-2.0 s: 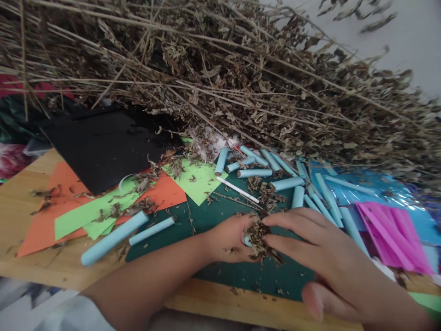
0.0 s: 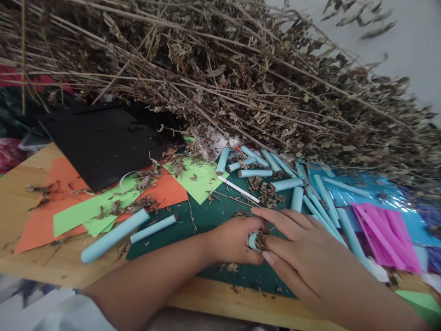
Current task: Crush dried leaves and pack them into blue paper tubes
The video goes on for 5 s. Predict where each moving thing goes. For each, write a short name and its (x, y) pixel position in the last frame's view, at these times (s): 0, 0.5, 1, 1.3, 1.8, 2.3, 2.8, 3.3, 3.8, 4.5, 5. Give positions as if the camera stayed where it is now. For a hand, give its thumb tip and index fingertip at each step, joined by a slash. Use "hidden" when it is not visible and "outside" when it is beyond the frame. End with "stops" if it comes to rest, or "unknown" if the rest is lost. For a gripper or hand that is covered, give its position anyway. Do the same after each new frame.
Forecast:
left hand: (269, 261)/(265, 241) (266, 259)/(270, 242) (274, 265)/(275, 239) (270, 260)/(277, 236) (267, 256)/(271, 241) (265, 258)/(258, 241) (269, 258)/(264, 241) (267, 258)/(277, 235) (266, 260)/(263, 242) (268, 259)/(266, 243) (267, 260)/(269, 242)
right hand: (271, 252)/(264, 255) (271, 244)/(258, 246) (266, 254)/(261, 254) (271, 247)/(259, 245) (269, 241)/(256, 235) (270, 242)/(270, 248) (262, 257)/(258, 250) (265, 245)/(251, 224) (268, 242)/(259, 244) (266, 252)/(264, 248) (264, 247)/(252, 233)

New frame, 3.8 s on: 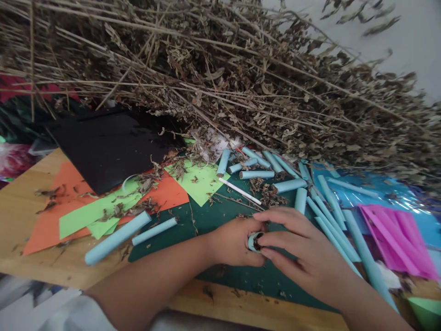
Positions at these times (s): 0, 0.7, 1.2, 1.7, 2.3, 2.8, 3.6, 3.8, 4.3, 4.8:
left hand: (267, 263)/(264, 245) (269, 263)/(267, 246) (268, 263)/(270, 244) (270, 265)/(279, 251) (271, 268)/(268, 250) (273, 260)/(263, 248) (273, 258)/(261, 246) (272, 257)/(260, 246) (268, 262)/(268, 246) (268, 259)/(261, 245)
right hand: (268, 246)/(258, 247) (266, 256)/(264, 251) (263, 251)/(251, 235) (261, 252)/(254, 241) (262, 254)/(262, 258) (257, 301)/(253, 276) (218, 293)/(211, 302) (223, 302)/(223, 319) (260, 245)/(258, 244) (271, 263)/(265, 244)

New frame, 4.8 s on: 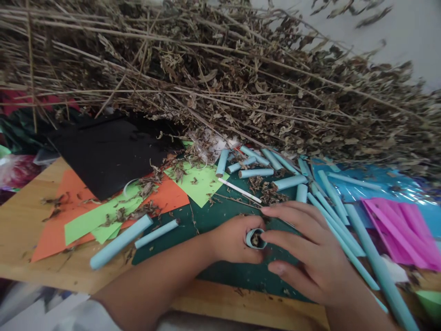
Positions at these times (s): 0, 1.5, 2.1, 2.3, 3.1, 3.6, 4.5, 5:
small clump of dried leaves: (269, 193) (260, 187) (274, 192) (276, 195) (251, 240) (246, 240) (244, 242) (253, 243)
left hand: (268, 257)/(261, 243) (268, 253)/(260, 245) (268, 254)/(260, 245) (268, 254)/(261, 245) (266, 258)/(275, 239) (271, 263)/(275, 241) (267, 257)/(272, 251) (264, 260)/(259, 247)
right hand: (269, 261)/(264, 242) (254, 183)/(254, 179) (275, 185)/(273, 174) (274, 193)/(274, 185) (277, 255)/(259, 242) (260, 254)/(257, 251) (247, 243)/(249, 244) (263, 250)/(253, 254)

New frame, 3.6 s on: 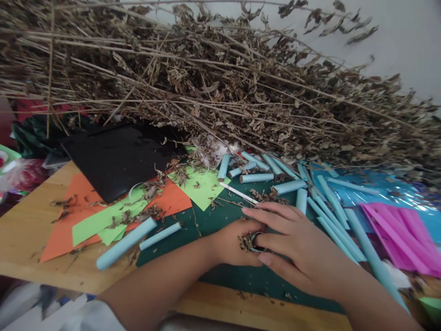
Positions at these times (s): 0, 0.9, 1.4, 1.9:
left hand: (272, 264)/(275, 243) (268, 259)/(272, 253) (266, 262)/(260, 249) unknown
right hand: (261, 255)/(258, 252) (249, 244)/(250, 245) (263, 250)/(254, 253) (262, 262)/(253, 252)

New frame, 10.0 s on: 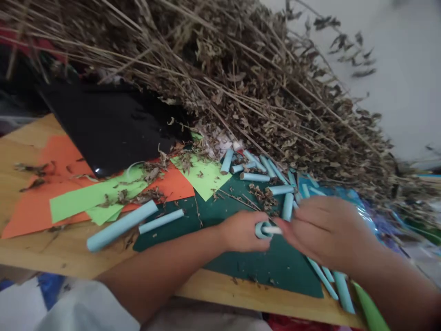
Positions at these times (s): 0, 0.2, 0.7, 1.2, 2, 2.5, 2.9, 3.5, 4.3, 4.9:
wide blue paper tube: (263, 231) (264, 229) (265, 228) (266, 252) (234, 196) (234, 203) (235, 203) (234, 199) (227, 191) (229, 194)
thin white stick: (274, 230) (276, 231) (287, 228) (327, 249) (278, 234) (292, 235) stops
left hand: (268, 236)/(266, 231) (267, 240)/(265, 232) (271, 240)/(266, 234) (285, 274)/(272, 256) (222, 162)/(237, 178) (225, 167)/(239, 185) (228, 169)/(240, 186) (225, 165)/(239, 182) (208, 157)/(231, 173) (214, 159)/(234, 176)
right hand: (276, 210)/(281, 215) (296, 227)/(292, 221) (322, 239)/(316, 232) (369, 259)/(361, 254) (279, 229)/(277, 212) (234, 235)/(231, 205) (229, 235)/(229, 208) (242, 230)/(242, 218) (245, 214)/(241, 214) (243, 215)/(240, 216)

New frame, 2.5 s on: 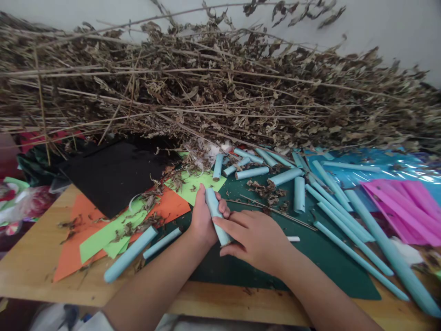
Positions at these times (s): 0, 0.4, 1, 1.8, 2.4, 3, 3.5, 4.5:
wide blue paper tube: (218, 217) (218, 217) (216, 214) (204, 208) (208, 210) (202, 205) (253, 258) (247, 248)
left hand: (202, 184)/(217, 198) (205, 186)/(218, 199) (201, 183)/(215, 196) (180, 182)/(199, 192) (187, 181)/(205, 193) (180, 179)/(198, 188) (269, 276)/(257, 267) (262, 261)/(255, 255)
right hand: (222, 251)/(214, 221) (219, 252)/(215, 224) (226, 245)/(222, 232) (230, 227)/(227, 227) (229, 227)/(228, 229) (248, 223)/(245, 228) (270, 222)/(266, 224) (275, 243)/(261, 244)

